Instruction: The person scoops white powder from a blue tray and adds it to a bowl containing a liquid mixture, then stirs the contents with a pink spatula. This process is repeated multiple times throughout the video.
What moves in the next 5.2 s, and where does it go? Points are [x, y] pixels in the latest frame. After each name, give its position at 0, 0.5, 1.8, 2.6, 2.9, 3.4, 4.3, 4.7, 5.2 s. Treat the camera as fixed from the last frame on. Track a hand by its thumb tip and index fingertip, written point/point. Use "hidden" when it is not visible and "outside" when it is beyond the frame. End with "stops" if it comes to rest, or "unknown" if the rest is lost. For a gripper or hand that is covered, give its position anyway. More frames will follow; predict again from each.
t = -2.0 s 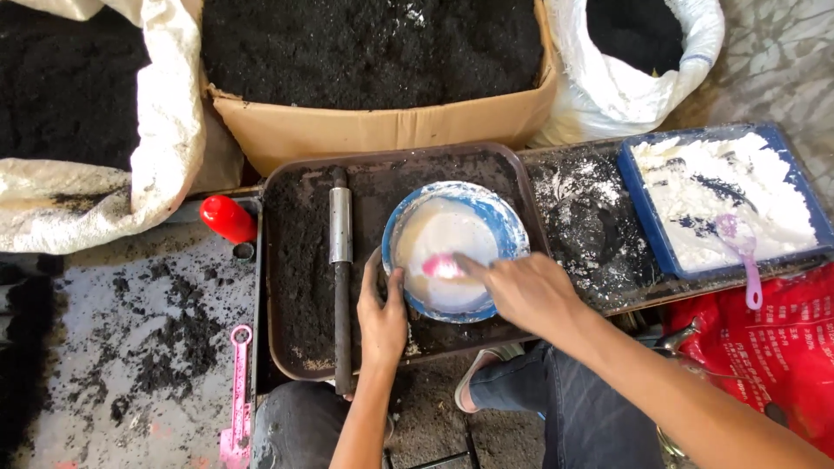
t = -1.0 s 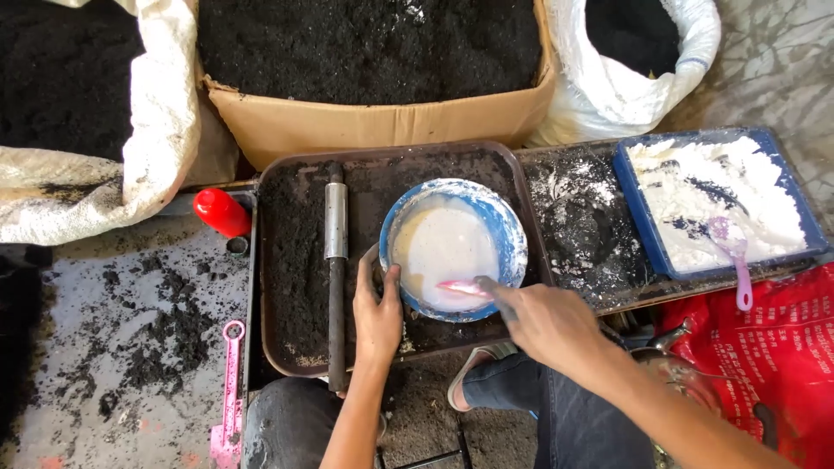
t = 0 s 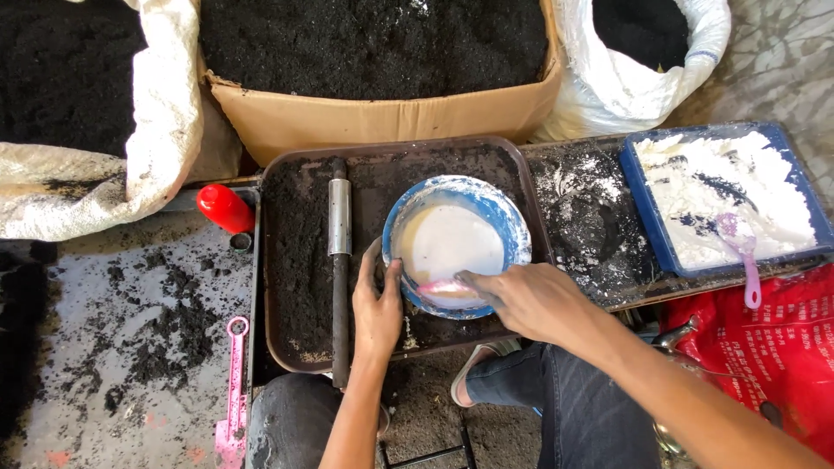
pink plastic spatula: [446, 287] [429, 211] [479, 262] [430, 237] [437, 285] [426, 218] [444, 237] [457, 248] [432, 238]
right hand: [493, 290]/[474, 280] [473, 224]/[452, 215] [516, 250]/[503, 255] [462, 265]/[446, 248] [489, 297]/[469, 288] [476, 228]/[455, 222] [478, 266]/[462, 243] [502, 265]/[482, 256] [457, 265]/[446, 251]

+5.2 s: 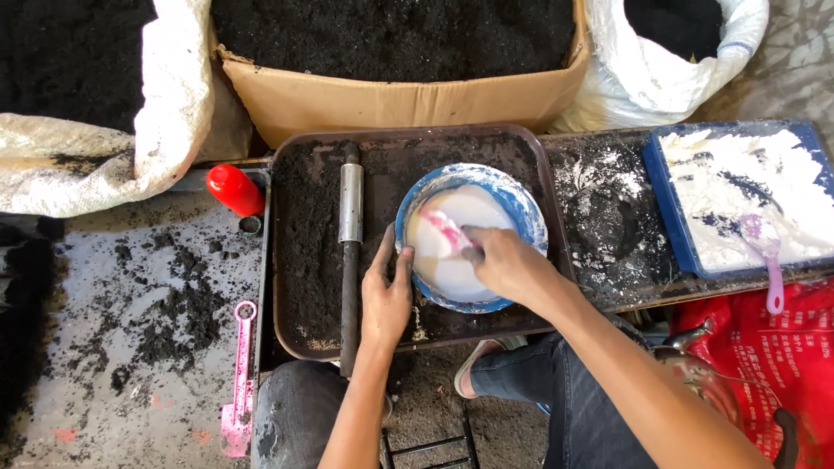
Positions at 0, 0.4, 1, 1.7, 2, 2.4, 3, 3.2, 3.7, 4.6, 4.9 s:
pink plastic spatula: [448, 231] [496, 206] [443, 268] [443, 254] [472, 219] [463, 248] [474, 195] [442, 226] [498, 250] [504, 254] [504, 254]
lilac plastic scoop: [768, 254] [768, 254] [768, 254] [768, 254] [768, 254] [768, 254] [768, 254] [768, 254] [768, 254] [768, 254] [783, 240]
left hand: [410, 249]/[394, 225] [410, 250]/[394, 225] [409, 250]/[396, 225] [408, 249]/[392, 225] [409, 249]/[393, 225] [405, 249]/[392, 224] [408, 247]/[392, 223] [409, 247]/[393, 224] [409, 249]/[394, 225] [424, 241]/[398, 223] [425, 242]/[398, 224]
right hand: [473, 260]/[462, 245] [542, 242]/[513, 221] [487, 298]/[466, 288] [480, 269]/[463, 257] [524, 227]/[497, 212] [510, 263]/[481, 244] [501, 231]/[488, 217] [476, 257]/[458, 236] [538, 270]/[532, 249] [706, 250]/[711, 225] [711, 252]/[706, 229]

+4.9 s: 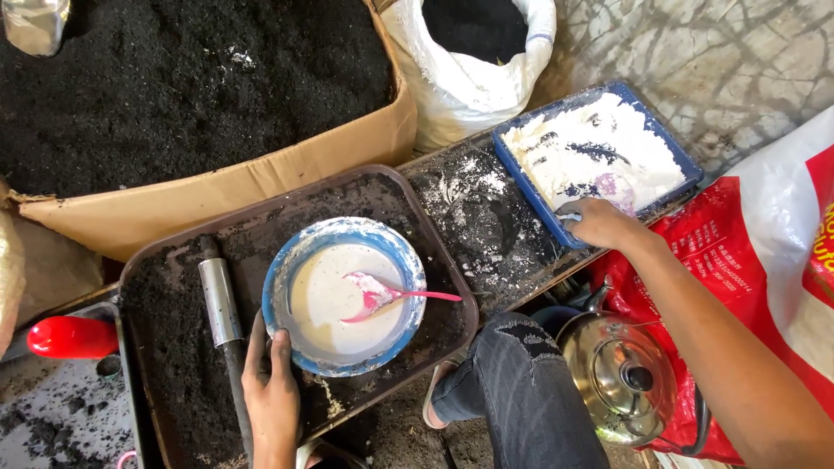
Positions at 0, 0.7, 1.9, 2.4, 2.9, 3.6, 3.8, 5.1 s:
pink plastic spatula: [390, 294] [390, 294] [390, 294] [390, 294] [390, 294] [390, 294] [390, 294] [371, 254]
lilac plastic scoop: [618, 199] [629, 210] [608, 222] [634, 204] [453, 243] [491, 201] [591, 191] [566, 221]
round blue mixing bowl: [344, 296] [345, 296] [345, 296] [345, 296] [345, 298] [341, 302] [342, 302] [332, 308]
left hand: [279, 330]/[259, 313] [281, 331]/[264, 313] [278, 335]/[274, 316] [281, 336]/[270, 315] [274, 342]/[275, 318] [271, 344]/[267, 318] [276, 344]/[270, 319] [266, 346]/[261, 320]
right hand: [568, 229]/[561, 207] [625, 226]/[652, 208] [619, 229]/[612, 222] [650, 218]/[643, 203] [488, 257]/[476, 243] [513, 228]/[511, 204] [608, 212]/[613, 195] [393, 281]/[382, 259]

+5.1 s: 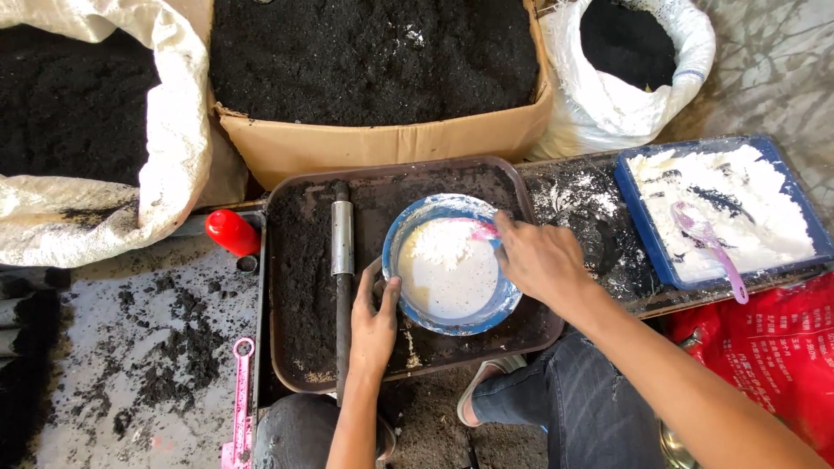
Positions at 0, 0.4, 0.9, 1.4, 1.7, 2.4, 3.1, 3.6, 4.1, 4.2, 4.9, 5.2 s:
pink plastic spatula: [485, 231] [433, 282] [466, 230] [457, 283] [450, 279] [467, 227] [456, 287] [456, 258] [471, 253] [470, 231] [449, 300] [449, 238]
right hand: [509, 257]/[503, 235] [479, 300]/[455, 280] [492, 258]/[471, 237] [503, 312]/[489, 295] [494, 300]/[471, 279] [501, 256]/[485, 237] [505, 298]/[465, 271] [502, 296]/[479, 265] [514, 270]/[489, 254] [511, 253]/[493, 241] [497, 312]/[478, 299] [500, 251]/[474, 238]

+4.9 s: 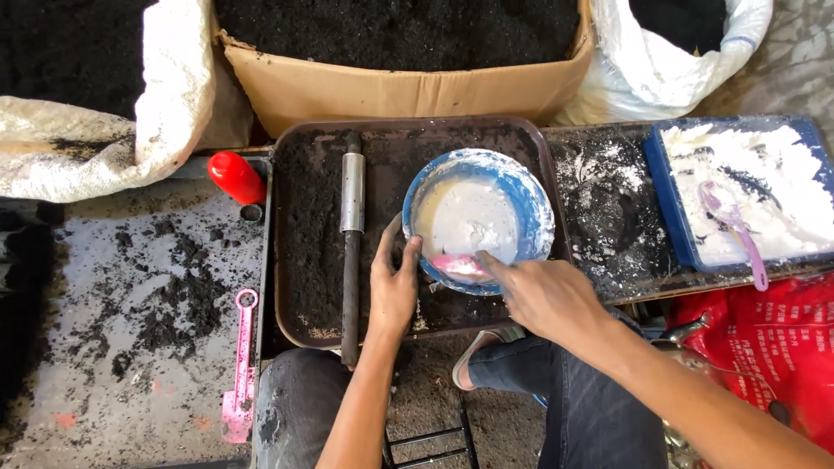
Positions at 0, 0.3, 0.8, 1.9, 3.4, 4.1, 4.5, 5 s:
pink plastic spatula: [463, 266] [468, 202] [470, 255] [486, 257] [491, 221] [483, 183] [457, 254] [483, 193]
left hand: [415, 238]/[402, 212] [424, 242]/[405, 215] [421, 241]/[411, 217] [461, 271]/[415, 239] [442, 260]/[406, 235] [443, 259]/[413, 233] [431, 246]/[411, 233] [427, 252]/[409, 235]
right hand: [517, 281]/[496, 267] [524, 218]/[496, 203] [524, 278]/[497, 259] [542, 275]/[517, 250] [533, 249]/[515, 240] [523, 210]/[504, 194] [504, 271]/[481, 257] [531, 213]/[509, 201]

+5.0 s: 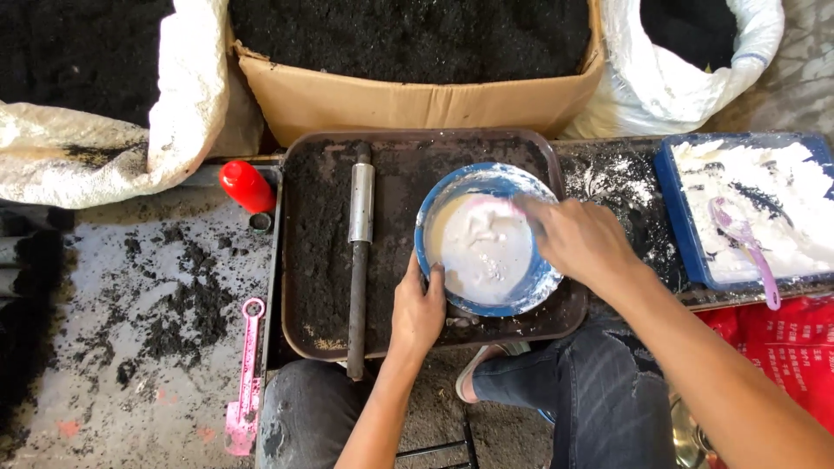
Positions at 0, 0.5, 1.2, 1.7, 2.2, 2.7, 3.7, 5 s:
pink plastic spatula: [495, 206] [471, 264] [479, 233] [489, 284] [505, 214] [527, 261] [500, 203] [501, 204]
left hand: [437, 264]/[419, 246] [436, 249]/[421, 234] [444, 254]/[420, 239] [444, 256]/[424, 243] [442, 257]/[419, 244] [445, 259]/[419, 246] [447, 254]/[425, 244] [450, 251]/[427, 240]
right hand: [544, 228]/[521, 215] [505, 276]/[485, 260] [525, 257]/[507, 241] [540, 308]/[522, 293] [546, 241]/[528, 222] [560, 282]/[550, 267] [548, 224]/[531, 209] [536, 231]/[522, 217]

